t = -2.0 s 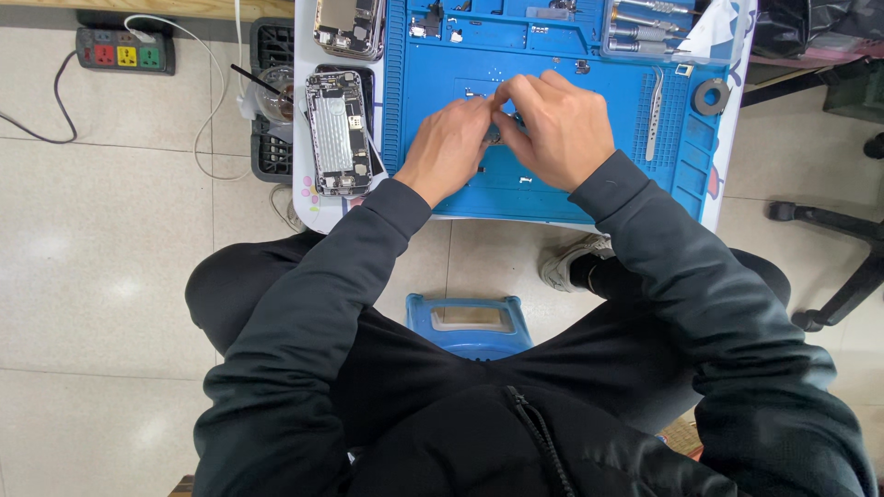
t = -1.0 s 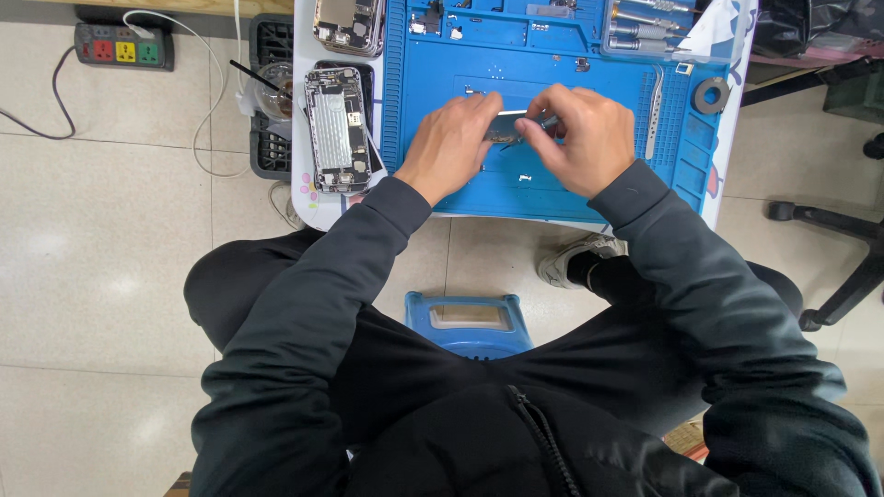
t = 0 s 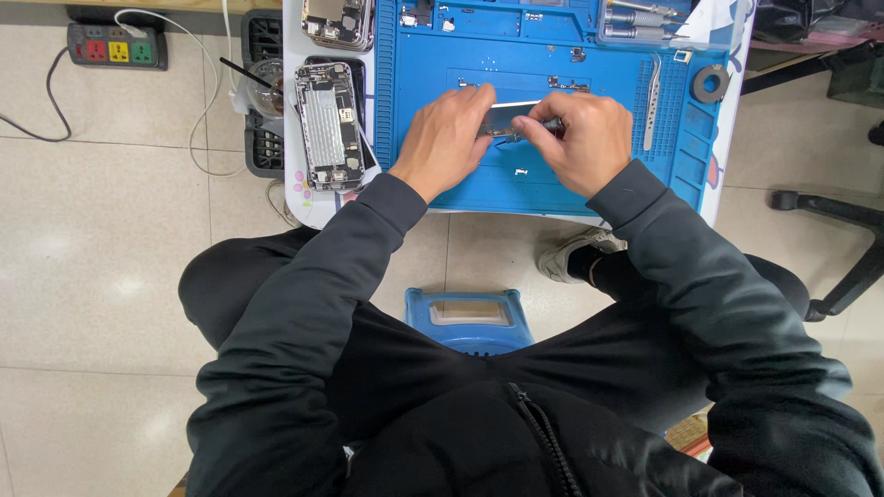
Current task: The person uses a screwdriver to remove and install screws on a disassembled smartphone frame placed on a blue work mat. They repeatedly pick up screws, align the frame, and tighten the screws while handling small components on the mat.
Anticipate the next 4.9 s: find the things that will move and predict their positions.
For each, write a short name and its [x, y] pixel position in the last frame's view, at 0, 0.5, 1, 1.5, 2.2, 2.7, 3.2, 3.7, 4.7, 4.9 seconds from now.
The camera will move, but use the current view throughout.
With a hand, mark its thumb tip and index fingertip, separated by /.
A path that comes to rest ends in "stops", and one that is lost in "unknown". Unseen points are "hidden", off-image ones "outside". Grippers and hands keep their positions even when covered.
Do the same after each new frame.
blue precision screwdriver: [551, 126] [551, 125] [542, 134] [536, 140] [534, 141] [535, 144] [540, 144] [620, 124] [547, 101] [543, 105]
right hand: [517, 120]/[533, 125] [525, 114]/[536, 124] [516, 119]/[528, 131] [514, 130]/[516, 130] [513, 134]/[515, 133] [512, 136]/[516, 135] [518, 135]/[524, 136] [590, 118]/[591, 115] [525, 96]/[537, 104] [522, 100]/[534, 108]

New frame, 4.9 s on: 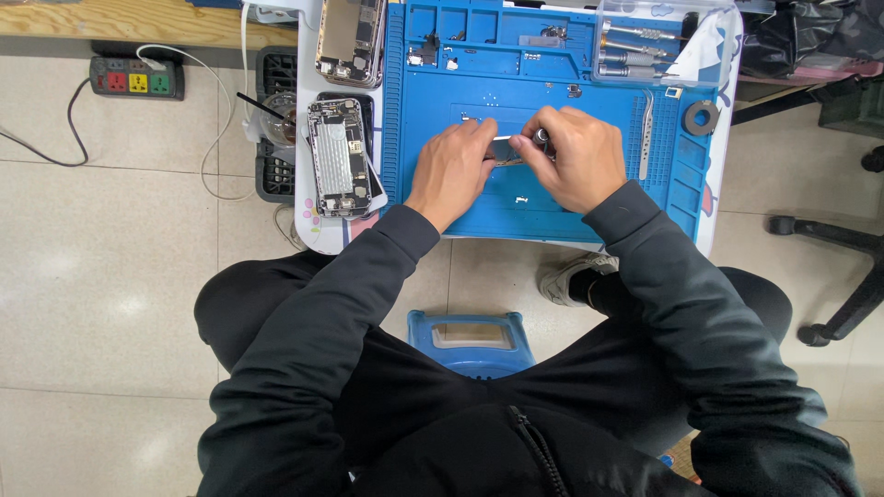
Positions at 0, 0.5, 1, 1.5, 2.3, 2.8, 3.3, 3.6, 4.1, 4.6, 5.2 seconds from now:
right hand: [521, 134]/[533, 141] [520, 135]/[532, 142] [519, 134]/[531, 141] [519, 133]/[531, 141] [520, 135]/[531, 142] [511, 126]/[518, 134] [506, 126]/[504, 102] [511, 129]/[502, 103] [500, 129]/[499, 116] [512, 131]/[511, 118] [520, 133]/[507, 120]

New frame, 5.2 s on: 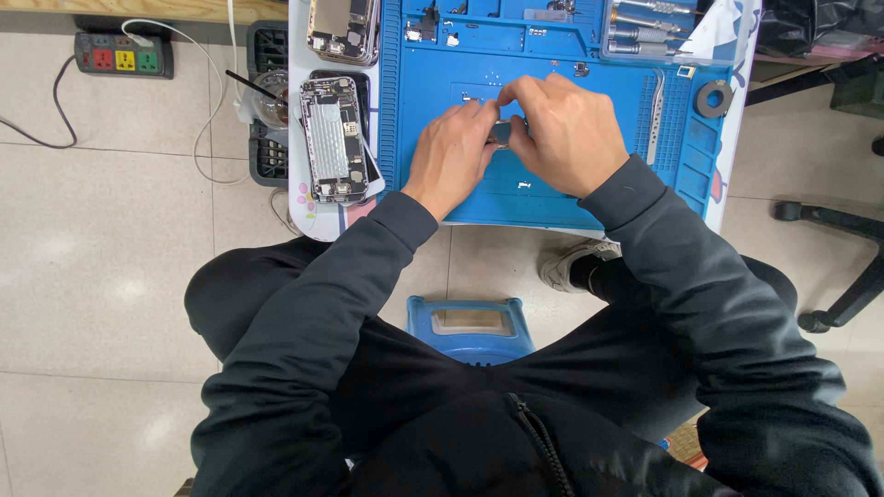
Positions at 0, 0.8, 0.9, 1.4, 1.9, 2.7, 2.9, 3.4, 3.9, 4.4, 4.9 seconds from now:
blue precision screwdriver: hidden hidden hidden hidden hidden hidden [534, 133] [538, 132] [543, 129] [555, 130] [547, 131]
right hand: [525, 115]/[511, 101] [506, 110]/[514, 98] [514, 108]/[509, 96] [527, 107]/[512, 94] [510, 109]/[516, 100] [511, 119]/[515, 108] [517, 122]/[514, 107] [512, 126]/[516, 109] [518, 123]/[518, 107] [536, 121]/[537, 114] [529, 124]/[531, 117]

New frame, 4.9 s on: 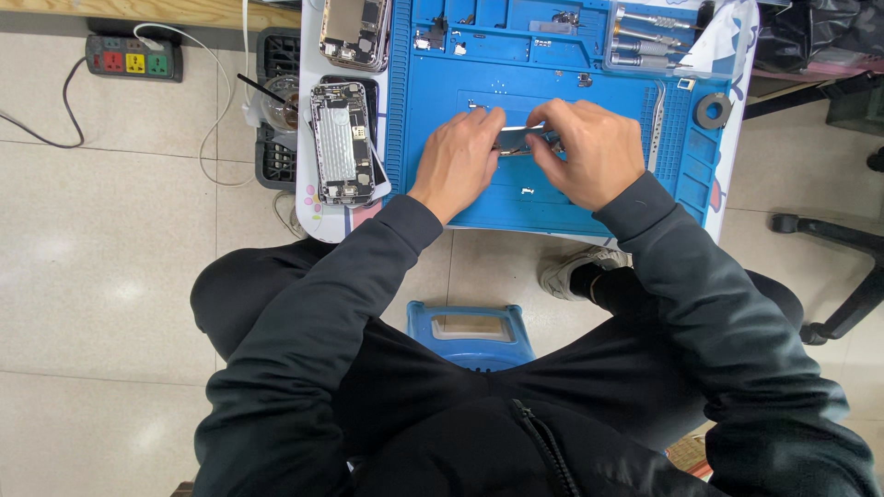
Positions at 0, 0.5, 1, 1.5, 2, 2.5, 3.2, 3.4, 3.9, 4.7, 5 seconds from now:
blue precision screwdriver: [551, 138] [551, 141] [558, 160] [557, 168] [563, 173] [559, 176] [618, 151] [632, 140] [633, 137] [700, 92] [738, 116]
left hand: [492, 148]/[493, 140] [494, 149]/[494, 140] [496, 151]/[495, 141] [500, 152]/[496, 143] [513, 161]/[498, 136] [511, 162]/[498, 136] [510, 162]/[497, 138] [511, 157]/[496, 131] [513, 166]/[496, 126] [500, 152]/[493, 142] [500, 151]/[494, 142]
right hand: [534, 131]/[535, 124] [532, 132]/[534, 125] [539, 152]/[539, 145] [550, 169]/[548, 163] [552, 171]/[550, 166] [550, 174]/[549, 168] [601, 151]/[595, 145] [619, 140]/[617, 128] [621, 136]/[621, 125] [706, 98]/[699, 83] [735, 118]/[752, 127]

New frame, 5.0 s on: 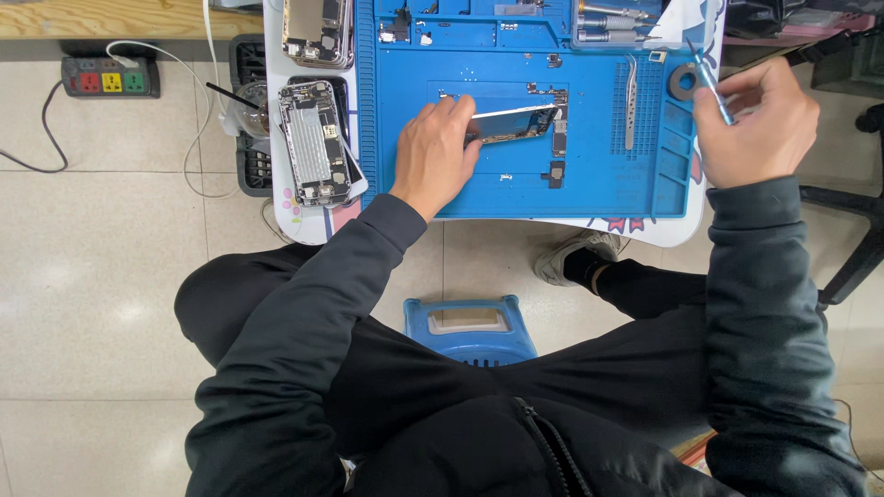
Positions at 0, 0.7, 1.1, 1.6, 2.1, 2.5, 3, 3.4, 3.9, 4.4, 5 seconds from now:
blue precision screwdriver: [710, 86] [684, 138] hidden hidden hidden [680, 131] stops
curved metal tweezers: [630, 104] [630, 104] [630, 104] [637, 82] [557, 76] [502, 112] [476, 113] [474, 111] stops
right hand: [706, 88]/[723, 95] [680, 136]/[686, 138] [654, 99]/[664, 97] [634, 101]/[640, 105] [580, 112]/[575, 96] [525, 139]/[521, 136] stops

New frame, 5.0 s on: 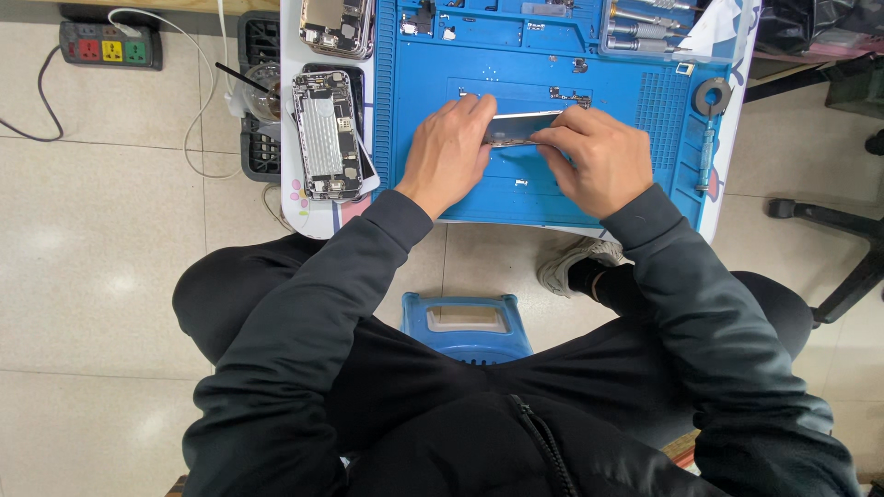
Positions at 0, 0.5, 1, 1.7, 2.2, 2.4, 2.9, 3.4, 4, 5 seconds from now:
curved metal tweezers: [536, 141] [609, 46] [573, 34] [569, 31] [569, 33] [573, 33] [579, 29] [586, 29] [587, 30] [694, 152]
right hand: [543, 140]/[541, 142] [607, 44]/[610, 37] [575, 33]/[574, 27] [574, 30]/[574, 22] [577, 34]/[576, 27] [581, 34]/[577, 30] [583, 34]/[581, 28] [588, 31]/[589, 25] [588, 30]/[588, 23] [676, 147]/[669, 147]

